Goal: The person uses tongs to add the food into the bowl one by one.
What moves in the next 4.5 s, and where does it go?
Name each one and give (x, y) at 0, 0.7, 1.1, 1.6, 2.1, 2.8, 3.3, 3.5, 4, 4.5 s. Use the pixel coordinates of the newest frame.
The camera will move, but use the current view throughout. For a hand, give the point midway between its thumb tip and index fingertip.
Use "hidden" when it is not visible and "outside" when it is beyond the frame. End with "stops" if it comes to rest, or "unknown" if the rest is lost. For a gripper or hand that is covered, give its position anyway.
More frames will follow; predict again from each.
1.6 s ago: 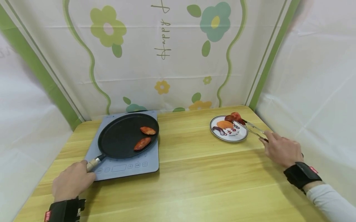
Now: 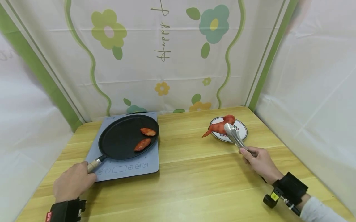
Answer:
metal tongs with black handle: (239, 143) (228, 148) (223, 149) (218, 148) (214, 146) (204, 143) (196, 141) (192, 141) (185, 140) (177, 138)
large red whole chicken wing: (219, 128) (207, 132) (202, 131) (197, 129) (192, 128) (183, 125) (175, 125) (172, 125) (165, 125) (157, 125)
right hand: (243, 153) (231, 158) (226, 158) (221, 157) (216, 155) (206, 152) (198, 151) (195, 150) (187, 150) (180, 149)

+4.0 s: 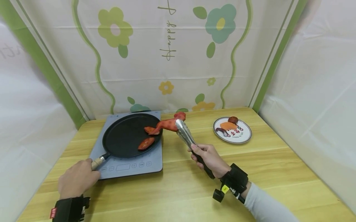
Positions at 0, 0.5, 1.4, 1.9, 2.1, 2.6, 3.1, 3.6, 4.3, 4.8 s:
metal tongs with black handle: (189, 140) (182, 138) (171, 135) (164, 136) (162, 136) (156, 137) (152, 138) (150, 135) (151, 135) (151, 132)
large red whole chicken wing: (169, 125) (161, 124) (150, 122) (143, 125) (141, 126) (136, 129) (133, 131) (132, 131) stops
right hand: (191, 150) (184, 149) (172, 144) (165, 145) (163, 145) (158, 146) (154, 146) (152, 143) (154, 143) (155, 142)

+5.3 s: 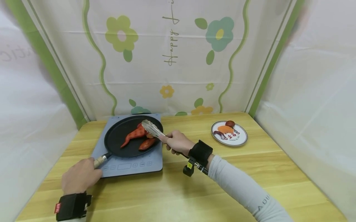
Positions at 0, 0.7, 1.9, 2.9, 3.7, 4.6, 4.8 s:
metal tongs with black handle: (157, 133) (155, 133) (151, 136) (176, 131) (183, 132) (196, 126) (198, 126)
right hand: (161, 142) (160, 143) (157, 146) (182, 142) (189, 142) (201, 135) (203, 134)

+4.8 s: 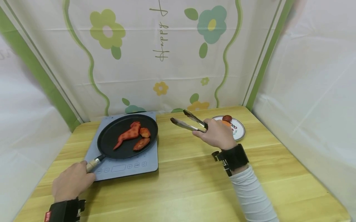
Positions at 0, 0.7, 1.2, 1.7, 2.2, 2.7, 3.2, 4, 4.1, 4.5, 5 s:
metal tongs with black handle: (193, 123) (204, 120) (209, 120) (213, 121) (216, 123) (219, 126) (221, 128) (224, 132) (223, 134) (224, 131) (224, 129)
right hand: (198, 132) (209, 130) (215, 128) (217, 127) (223, 131) (226, 133) (229, 136) (234, 141) (233, 142) (229, 138) (228, 135)

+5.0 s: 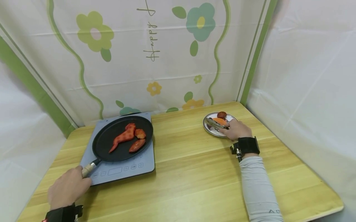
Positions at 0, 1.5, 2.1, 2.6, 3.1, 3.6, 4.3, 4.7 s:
metal tongs with black handle: (218, 125) (213, 117) (210, 116) (209, 115) (208, 114) (206, 113) (204, 112) (202, 113)
small dark red meat strip: (211, 125) (203, 115) (200, 113) (198, 112) (197, 112) (196, 110) (195, 111) (193, 113)
right hand: (223, 131) (218, 126) (216, 122) (216, 124) (215, 123) (214, 122) (212, 123) (210, 123)

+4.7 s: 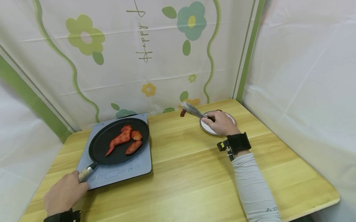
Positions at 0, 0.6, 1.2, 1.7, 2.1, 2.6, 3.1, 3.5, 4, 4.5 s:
metal tongs with black handle: (196, 112) (196, 113) (193, 113) (191, 113) (187, 115) (183, 117) (179, 119) (174, 122) (170, 124) (166, 126)
small dark red meat strip: (183, 113) (182, 113) (180, 113) (177, 115) (174, 116) (169, 119) (166, 122) (161, 125) (157, 128) (154, 130)
right hand: (204, 122) (204, 122) (203, 123) (201, 123) (198, 125) (194, 127) (191, 128) (186, 131) (182, 133) (179, 135)

